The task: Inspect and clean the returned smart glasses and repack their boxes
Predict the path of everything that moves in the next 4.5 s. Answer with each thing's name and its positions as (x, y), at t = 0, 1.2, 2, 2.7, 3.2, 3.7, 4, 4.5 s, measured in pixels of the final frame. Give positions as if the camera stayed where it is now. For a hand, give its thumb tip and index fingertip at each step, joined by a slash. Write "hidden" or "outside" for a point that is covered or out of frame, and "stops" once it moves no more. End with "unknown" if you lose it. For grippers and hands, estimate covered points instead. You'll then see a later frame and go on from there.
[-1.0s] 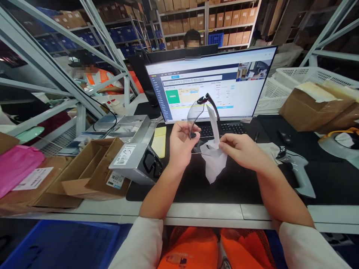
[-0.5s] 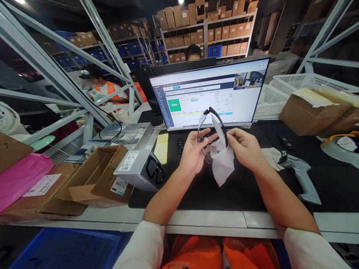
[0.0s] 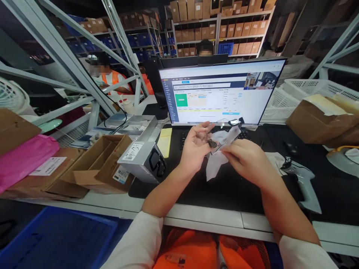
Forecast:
black-framed smart glasses: (223, 133) (235, 136) (237, 138) (222, 142) (224, 141) hidden hidden hidden
thin white protective sleeve: (217, 155) (233, 152) (223, 153) (209, 155) (210, 155) (220, 149) (211, 166) (251, 149)
left hand: (221, 142)/(205, 132) (223, 150)/(227, 148) (216, 145)/(215, 148) (208, 141)/(208, 144) (207, 140)/(206, 143) (209, 138)/(207, 141) (221, 144)/(222, 146) (218, 147)/(217, 149)
right hand: (224, 152)/(220, 152) (231, 135)/(231, 141) (225, 139)/(232, 146) (224, 141)/(231, 148) (222, 140)/(229, 148) (242, 134)/(237, 141) (213, 159)/(206, 148) (244, 132)/(242, 139)

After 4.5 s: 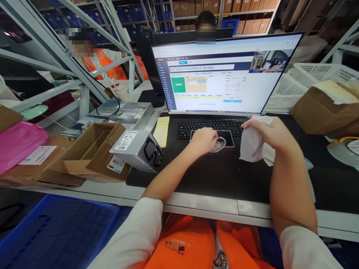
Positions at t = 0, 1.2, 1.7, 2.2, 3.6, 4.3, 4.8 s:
thin white protective sleeve: (252, 140) (256, 159) (249, 136) (241, 141) (230, 125) (238, 136) (230, 142)
gray pouch with blue drawstring: (218, 143) (220, 150) (228, 170) (229, 154) (213, 145) (214, 150) (207, 153)
left hand: (217, 137)/(215, 139) (212, 143)/(220, 141) (221, 163)/(231, 147) (221, 148)/(231, 128) (204, 129)/(213, 113) (212, 147)/(225, 120) (204, 142)/(228, 128)
right hand: (246, 121)/(243, 129) (262, 130)/(252, 136) (258, 124)/(251, 121) (279, 158)/(251, 162) (246, 118)/(229, 117) (249, 130)/(233, 124) (234, 140)/(222, 139)

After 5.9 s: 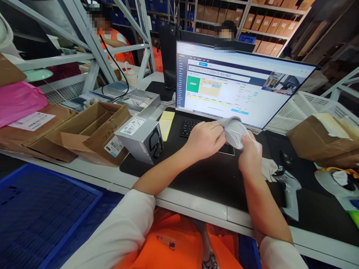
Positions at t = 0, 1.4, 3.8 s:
gray pouch with blue drawstring: (225, 129) (201, 175) (224, 175)
left hand: (223, 132)/(218, 140) (201, 166)/(203, 165) unknown
right hand: (244, 135)/(236, 139) (207, 169)/(203, 162) (232, 169)/(235, 154)

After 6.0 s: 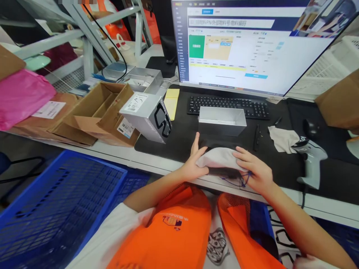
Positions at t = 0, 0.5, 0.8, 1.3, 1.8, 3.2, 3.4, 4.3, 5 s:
gray pouch with blue drawstring: (222, 159) (219, 161) (224, 159) (218, 154) (221, 155) (224, 155) (224, 155) (232, 155) (222, 153)
black zippered glasses case: (219, 168) (218, 168) (218, 165) (219, 160) (221, 161) stops
left hand: (205, 167)/(211, 151) (210, 168)/(210, 152) (208, 166)/(199, 163) (211, 171)/(208, 167) (213, 169)/(216, 163) (210, 157)/(206, 157) (210, 156)/(204, 157) (215, 161)/(224, 155) (209, 167)/(211, 157)
right hand: (242, 168)/(236, 165) (235, 172)/(231, 173) (242, 169)/(239, 163) (233, 157)/(224, 153) (234, 158)/(232, 159) (243, 161)/(238, 156) (239, 158)/(233, 157) (213, 173)/(208, 163) (234, 164)/(234, 152)

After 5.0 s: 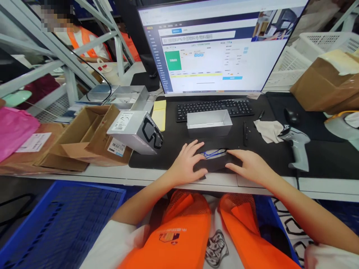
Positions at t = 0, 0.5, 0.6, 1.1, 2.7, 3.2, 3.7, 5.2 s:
black zippered glasses case: (215, 160) (205, 160) (203, 159) (212, 155) (211, 149) (220, 145) (209, 111) (209, 125)
left hand: (204, 170)/(205, 160) (205, 173)/(201, 145) (205, 173)/(200, 144) (194, 156)/(195, 156) (210, 159)/(218, 147) (211, 161)/(218, 154) (193, 113)/(191, 106) (189, 131)/(190, 121)
right hand: (227, 163)/(225, 151) (209, 169)/(200, 145) (210, 169)/(201, 145) (221, 163)/(215, 139) (208, 134)/(209, 141) (236, 132)/(222, 149) (227, 100)/(229, 101) (221, 114)/(218, 117)

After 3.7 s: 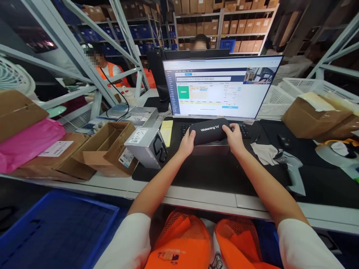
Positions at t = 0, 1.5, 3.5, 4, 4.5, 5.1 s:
black zippered glasses case: (209, 132) (209, 144) (214, 138) (204, 156) (204, 157) (231, 128)
open silver box tray: (210, 148) (210, 148) (209, 148) (203, 164) (205, 165) (215, 162)
silver box cover with glasses picture: (146, 146) (146, 146) (191, 131) (161, 134) stops
left hand: (196, 133)/(194, 127) (192, 148)/(193, 140) (159, 125)/(164, 130) (162, 133)/(153, 126) (203, 163)/(198, 140) (208, 169)/(202, 142)
right hand: (224, 124)/(226, 124) (220, 135)/(217, 137) (207, 149)/(212, 130) (204, 167)/(199, 150) (192, 155)/(191, 152) (245, 113)/(252, 118)

